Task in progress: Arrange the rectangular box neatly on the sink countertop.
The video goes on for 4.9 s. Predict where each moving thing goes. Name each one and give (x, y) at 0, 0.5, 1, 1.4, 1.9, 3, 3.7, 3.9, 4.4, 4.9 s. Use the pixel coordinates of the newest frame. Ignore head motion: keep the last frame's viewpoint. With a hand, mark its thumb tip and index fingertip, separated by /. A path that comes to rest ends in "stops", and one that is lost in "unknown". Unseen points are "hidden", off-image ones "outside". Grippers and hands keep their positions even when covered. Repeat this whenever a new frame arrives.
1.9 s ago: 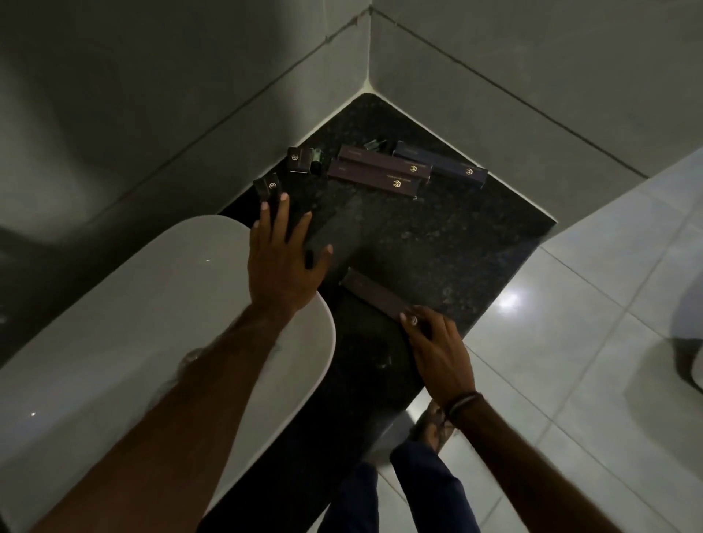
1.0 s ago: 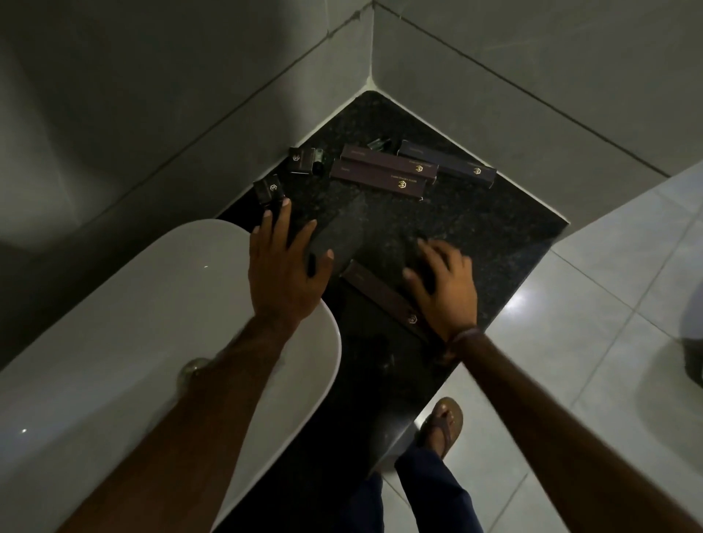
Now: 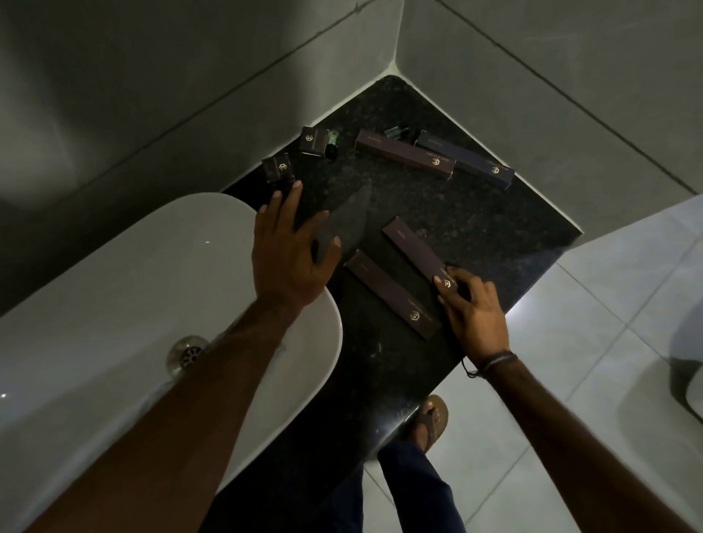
long brown rectangular box: (404, 154) (404, 154) (404, 154) (404, 154) (406, 155) (448, 233) (441, 233) (441, 235) (447, 241) (447, 241)
long dark blue rectangular box: (465, 158) (465, 158) (465, 158) (465, 158) (465, 158) (465, 158) (465, 158) (465, 158) (457, 151) (461, 206)
left hand: (334, 233)/(321, 212) (331, 233)/(321, 214) (332, 232)/(321, 214) (328, 233)/(322, 218) (327, 234)/(323, 218) (328, 236)/(324, 223) (325, 236)/(324, 227) stops
right hand: (439, 306)/(445, 274) (437, 305)/(432, 276) (438, 305)/(433, 277) (455, 282)/(464, 252) (436, 190)/(433, 157) (444, 307)/(459, 284) (463, 267)/(474, 251) (465, 269)/(474, 251) (479, 187)/(493, 154) (494, 245)/(488, 226)

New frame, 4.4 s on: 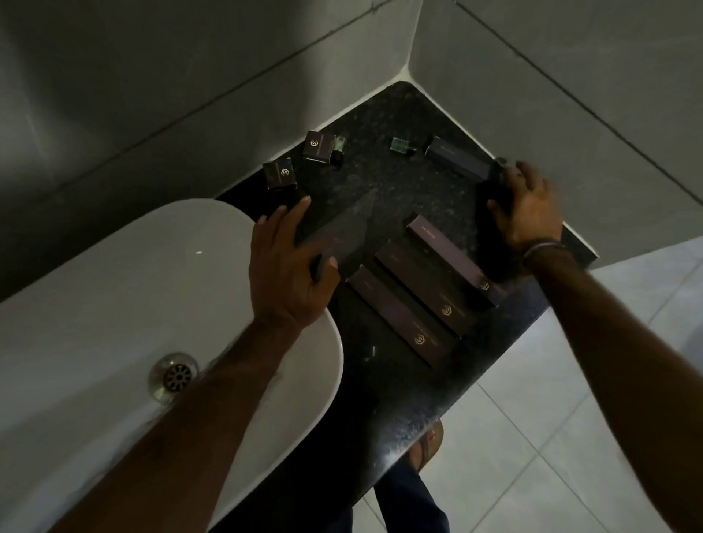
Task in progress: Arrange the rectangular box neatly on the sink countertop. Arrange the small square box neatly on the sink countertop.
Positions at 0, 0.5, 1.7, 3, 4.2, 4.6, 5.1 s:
long dark blue rectangular box: (470, 166) (473, 224) (450, 235) stops
small square brown box: (280, 174) (280, 174) (280, 174) (339, 227) (330, 248) stops
small square brown box: (320, 146) (320, 146) (320, 146) (320, 146) (300, 141) (331, 193) (343, 197)
right hand: (492, 205)/(508, 170) (506, 267)/(499, 246) (508, 255)/(521, 231) (325, 240)/(339, 230) (300, 167)/(302, 144) (343, 200)/(334, 201) (361, 210)/(364, 189)

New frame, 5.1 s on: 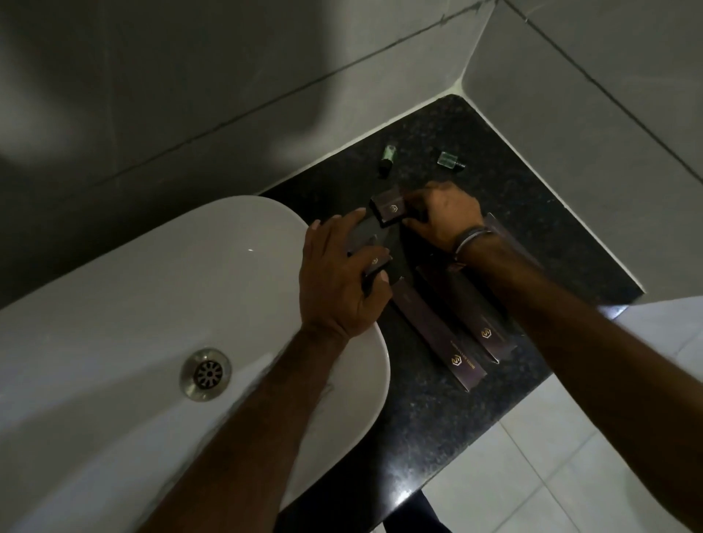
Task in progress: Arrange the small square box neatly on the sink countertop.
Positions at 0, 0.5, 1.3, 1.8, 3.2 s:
small square brown box: (390, 206) (405, 224) (406, 235) stops
small green bottle with black cap: (388, 157) (388, 157) (388, 157) (399, 160) (444, 217)
left hand: (381, 267)/(380, 254) (381, 267)/(378, 258) (382, 266)/(380, 256) (380, 269)/(379, 261) (379, 267)/(370, 268)
right hand: (406, 221)/(410, 200) (413, 235)/(393, 207) (414, 216)/(396, 169) (402, 168)/(396, 156) (456, 175)/(469, 154)

